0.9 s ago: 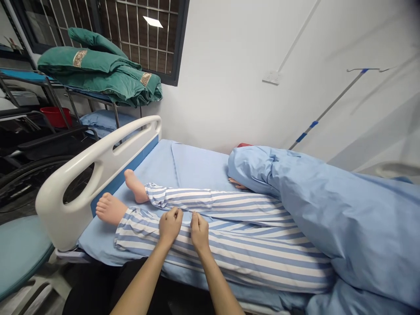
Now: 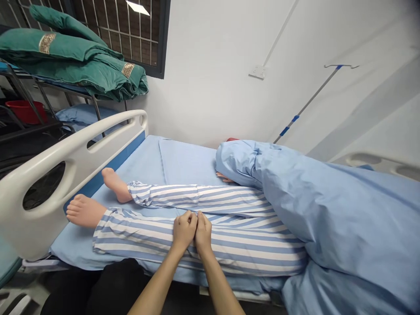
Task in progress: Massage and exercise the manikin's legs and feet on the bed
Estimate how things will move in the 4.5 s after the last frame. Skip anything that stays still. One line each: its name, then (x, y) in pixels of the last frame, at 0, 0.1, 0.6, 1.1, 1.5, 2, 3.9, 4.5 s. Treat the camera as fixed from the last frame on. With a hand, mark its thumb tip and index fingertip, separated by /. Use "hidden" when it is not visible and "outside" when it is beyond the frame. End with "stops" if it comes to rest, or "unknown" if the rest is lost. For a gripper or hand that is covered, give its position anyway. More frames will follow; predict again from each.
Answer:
left hand: (195, 214)/(194, 225) (195, 215)/(195, 226) (209, 218)/(209, 229) (225, 223)/(223, 233) (242, 226)/(239, 238) (256, 227)/(253, 240) (148, 212)/(149, 211) (146, 214)/(149, 211)
right hand: (200, 211)/(195, 220) (202, 211)/(199, 222) (219, 213)/(218, 227) (236, 219)/(234, 232) (249, 226)/(249, 238) (272, 232)/(268, 245) (273, 227)/(276, 234) (140, 195)/(144, 199)

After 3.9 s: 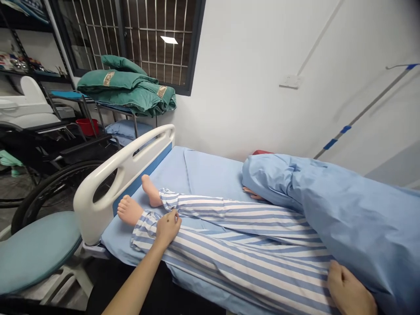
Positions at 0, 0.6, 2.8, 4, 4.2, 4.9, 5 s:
manikin leg in striped pajamas: (224, 213) (224, 213) (224, 213) (224, 211) (223, 211) (257, 180) (267, 178)
left hand: (177, 218)/(178, 218) (176, 220)/(177, 218) (159, 200)/(146, 196) unknown
right hand: (322, 261)/(327, 271) (171, 201)/(174, 205) (164, 197)/(161, 190) (159, 202)/(161, 193) (159, 201)/(161, 194) (210, 127)/(215, 115) (226, 114)/(231, 104)

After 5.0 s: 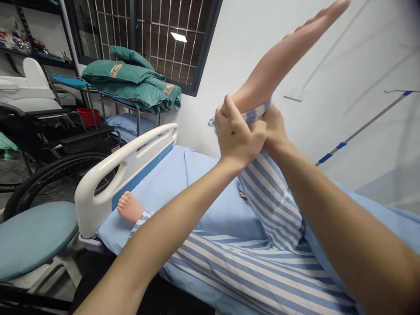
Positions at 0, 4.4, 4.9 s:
manikin leg in striped pajamas: (268, 186) (244, 183) (217, 203)
left hand: (251, 120)/(225, 94) (232, 136)/(217, 125) (163, 185)/(159, 184)
right hand: (238, 121)/(244, 112) (223, 133)/(230, 123) (169, 187)/(172, 177)

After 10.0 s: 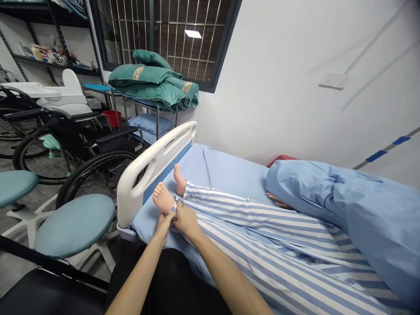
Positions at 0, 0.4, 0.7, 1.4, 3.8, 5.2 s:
manikin leg in striped pajamas: (247, 258) (241, 251) (248, 260) (347, 219) (356, 253) (244, 250)
left hand: (177, 211)/(172, 207) (176, 214)/(171, 209) (177, 214)/(172, 207) (335, 129)/(298, 84) (241, 156)/(219, 144) unknown
right hand: (177, 217)/(179, 206) (177, 216)/(179, 207) (177, 220)/(179, 208) (302, 146)/(281, 132) (221, 174)/(223, 158) (175, 220)/(178, 206)

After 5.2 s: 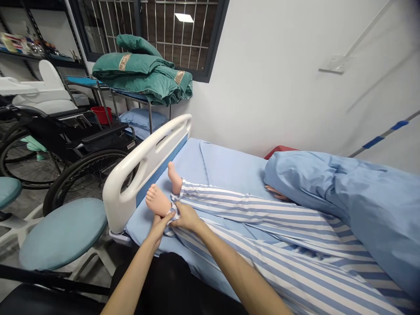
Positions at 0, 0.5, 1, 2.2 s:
right hand: (171, 224)/(173, 207) (170, 219)/(171, 202) (172, 200)/(172, 202) (243, 241)/(242, 238)

